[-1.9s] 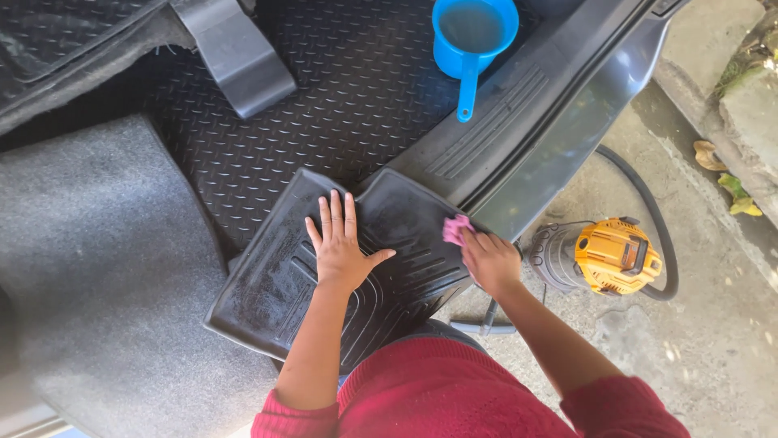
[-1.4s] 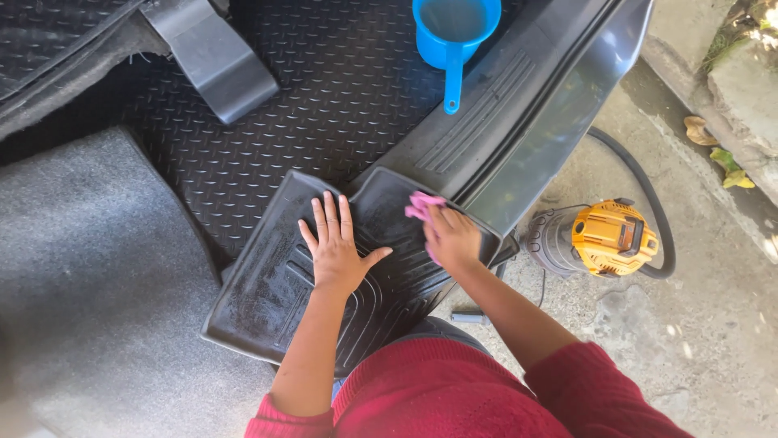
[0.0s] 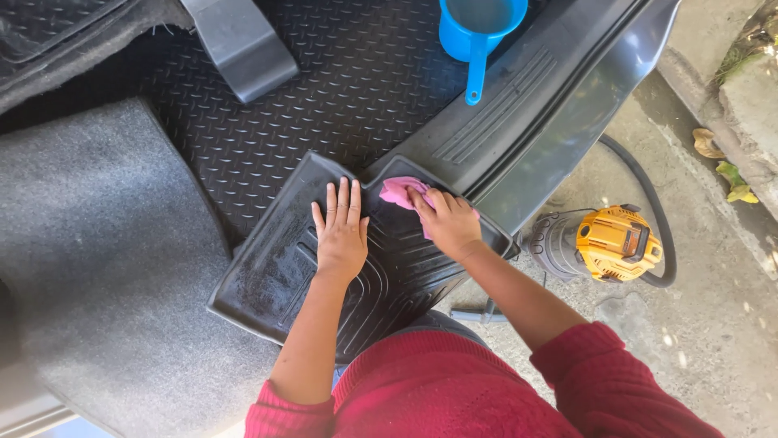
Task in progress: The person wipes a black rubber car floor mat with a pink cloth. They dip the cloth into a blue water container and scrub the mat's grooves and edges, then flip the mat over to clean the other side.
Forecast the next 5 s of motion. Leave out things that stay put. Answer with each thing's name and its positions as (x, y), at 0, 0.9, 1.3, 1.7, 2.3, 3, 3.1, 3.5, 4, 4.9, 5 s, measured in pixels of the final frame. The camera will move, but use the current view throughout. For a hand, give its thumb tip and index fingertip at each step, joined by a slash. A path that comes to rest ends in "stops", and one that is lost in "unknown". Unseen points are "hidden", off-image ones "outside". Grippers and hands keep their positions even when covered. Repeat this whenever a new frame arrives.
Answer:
black rubber car floor mat: (373, 268) (370, 269) (370, 259) (360, 278) (349, 294) (349, 274) (350, 273) (352, 276) (372, 265) (362, 281) (368, 274)
pink cloth: (406, 195) (372, 229) (384, 222) (342, 193) (279, 240) (323, 185) (322, 182) (294, 213) (277, 234) (347, 255) (369, 244)
left hand: (364, 220)/(355, 184) (343, 228)/(345, 188) (257, 247)/(242, 245) (255, 252)/(254, 245) stops
right hand: (423, 215)/(414, 196) (395, 247)/(376, 229) (403, 233)/(389, 223) (337, 228)/(341, 194) (295, 250)/(280, 238) (339, 200)/(323, 181) (331, 206)/(326, 183) (311, 225)/(291, 211) (287, 280)/(279, 242) (365, 285)/(346, 267) (388, 267)/(372, 248)

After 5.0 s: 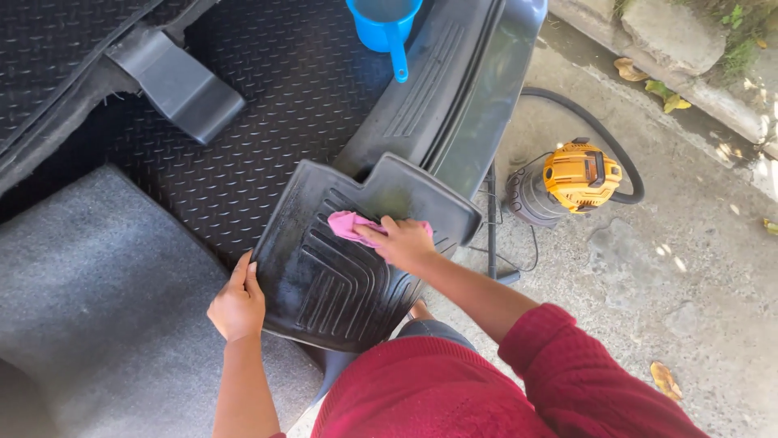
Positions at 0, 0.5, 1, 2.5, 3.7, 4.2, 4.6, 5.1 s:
black rubber car floor mat: (362, 255) (362, 256) (361, 247) (351, 249) (357, 253) (348, 257) (321, 197) (225, 305)
pink cloth: (354, 226) (324, 251) (267, 313) (262, 246) (431, 197) (484, 205) (489, 107) outside
left hand: (253, 266)/(253, 255) (255, 266)/(253, 262) (248, 268)/(250, 262) (249, 269)/(253, 264) (253, 269)/(252, 265) (236, 273)/(208, 259) (178, 311)/(125, 299) (95, 430)/(136, 347)
right hand: (378, 243)/(358, 228) (359, 271)/(348, 261) (280, 331)/(263, 320) (292, 254)/(268, 239) (430, 208)/(448, 187) (486, 205)/(495, 208) (498, 60)/(545, 146) outside/(75, 429)

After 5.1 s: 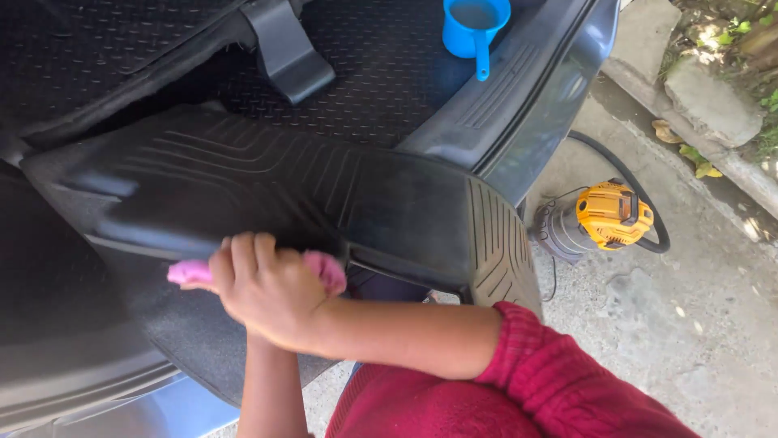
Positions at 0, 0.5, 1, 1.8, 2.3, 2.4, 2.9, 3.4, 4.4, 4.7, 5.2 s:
black rubber car floor mat: (340, 201) (361, 204) (368, 210) (365, 205) (357, 195) (352, 193) (358, 200) (345, 204) (348, 203) (347, 204) (340, 195)
pink cloth: (201, 273) (302, 288) (430, 252) (451, 245) (377, 196) (359, 206) (312, 233) (321, 258) (275, 232) (269, 181) (355, 218)
left hand: (208, 285)/(245, 231) (256, 254)/(264, 263) (289, 274)/(283, 285) (311, 297)/(330, 318) (313, 294)/(256, 317) (291, 280)/(239, 289) (254, 267)/(247, 243) (251, 272)/(246, 245) (252, 271)/(235, 250) (251, 269)/(231, 250) (273, 263)/(235, 249)
right hand: (199, 259)/(230, 251) (323, 297)/(312, 274) (433, 241)/(429, 234) (457, 238)/(454, 239) (382, 191)/(375, 193) (366, 199)/(360, 195) (322, 281)/(287, 244) (331, 291)/(299, 287) (276, 259)/(236, 240) (263, 196)/(244, 172) (351, 250)/(327, 231)

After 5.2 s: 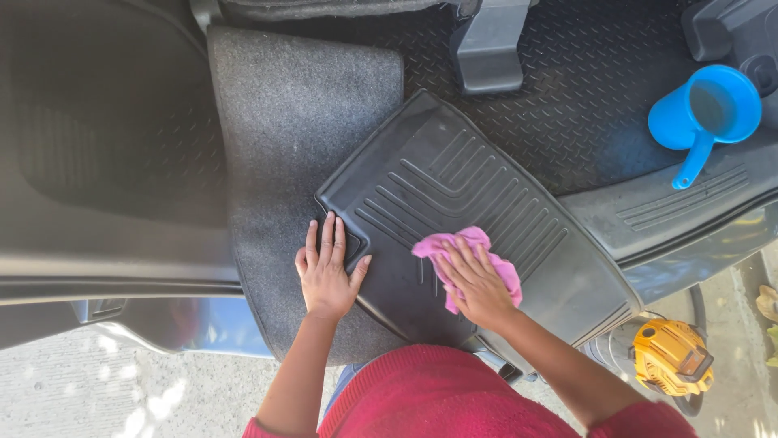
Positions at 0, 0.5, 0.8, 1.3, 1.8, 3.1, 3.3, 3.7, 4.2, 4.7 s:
pink cloth: (466, 259) (401, 185) (408, 144) (387, 133) (391, 141) (446, 131) (391, 182) (393, 169) (410, 233) (368, 204)
left hand: (369, 257)/(341, 220) (368, 256)/(340, 221) (365, 253)/(340, 220) (365, 251)/(338, 216) (364, 253)/(336, 218) (358, 249)/(340, 216) (353, 250)/(340, 217) (354, 246)/(344, 215) (349, 247)/(345, 212) (345, 246)/(340, 215)
right hand: (443, 285)/(433, 255) (387, 204)/(366, 178) (383, 159)/(373, 143) (389, 132)/(383, 130) (382, 150)/(358, 140) (429, 132)/(421, 116) (380, 203)/(368, 160) (393, 194)/(380, 171) (407, 268)/(398, 229) (344, 215)/(326, 192)

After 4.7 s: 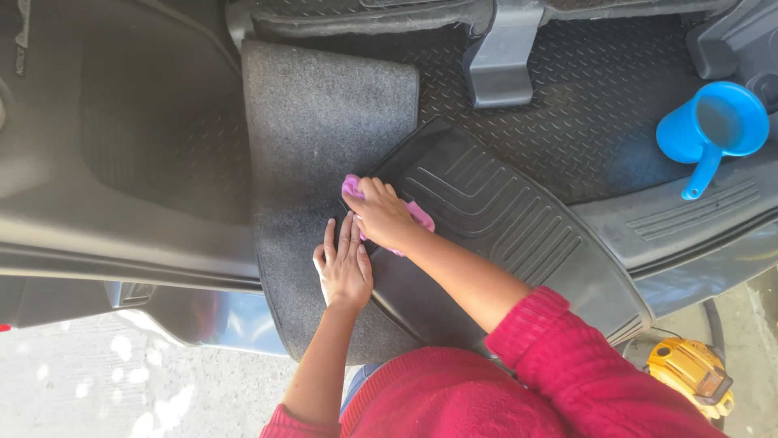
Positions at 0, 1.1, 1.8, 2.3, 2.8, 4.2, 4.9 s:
black rubber car floor mat: (484, 243) (484, 250) (486, 233) (488, 247) (490, 246) (505, 246) (497, 230)
pink cloth: (383, 209) (381, 211) (408, 221) (389, 213) (497, 216) (462, 209) (465, 167)
left hand: (360, 249)/(356, 219) (359, 247)/(350, 218) (360, 248)/(348, 218) (365, 249)/(351, 213) (378, 249)/(358, 215) (419, 234)/(397, 202) (419, 235)/(398, 202)
right hand: (359, 220)/(343, 197) (361, 233)/(343, 202) (363, 223)/(354, 210) (397, 213)/(386, 194) (483, 210)/(500, 195) (465, 187)/(462, 191) (467, 153)/(480, 149)

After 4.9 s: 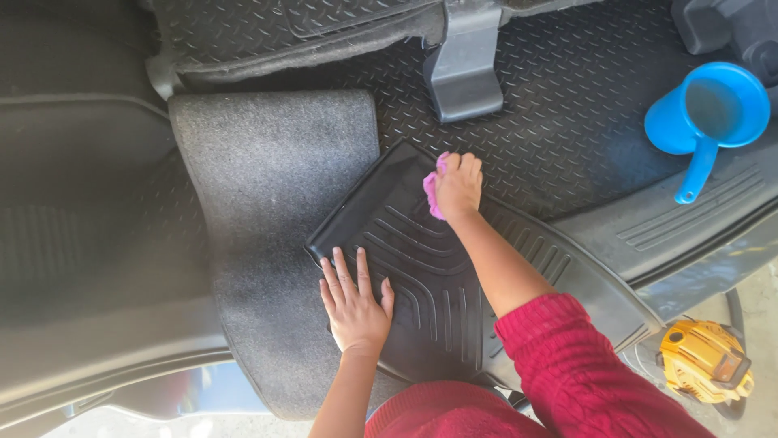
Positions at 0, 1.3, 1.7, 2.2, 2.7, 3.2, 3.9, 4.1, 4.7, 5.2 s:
black rubber car floor mat: (468, 268) (472, 273) (474, 267) (477, 291) (479, 281) (480, 290) (488, 277) (494, 271) stops
pink cloth: (435, 189) (422, 220) (440, 300) (505, 217) (432, 312) (501, 281) (513, 261) (514, 247) (471, 335) (566, 258)
left hand: (387, 282)/(360, 250) (386, 278)/(359, 247) (382, 278)/(358, 248) (383, 281)/(357, 252) (382, 279)/(357, 250) (382, 280)/(357, 250) (377, 257)/(357, 228) (375, 237)/(369, 209) (455, 287)/(436, 250) (455, 284)/(435, 249)
right hand: (436, 173)/(449, 168) (427, 203)/(432, 186) (442, 290)/(443, 278) (515, 201)/(527, 202) (430, 312)/(433, 295) (526, 263)/(521, 271) (523, 246)/(530, 242) (525, 231)/(531, 227) (473, 324)/(479, 304) (576, 246)/(587, 230)

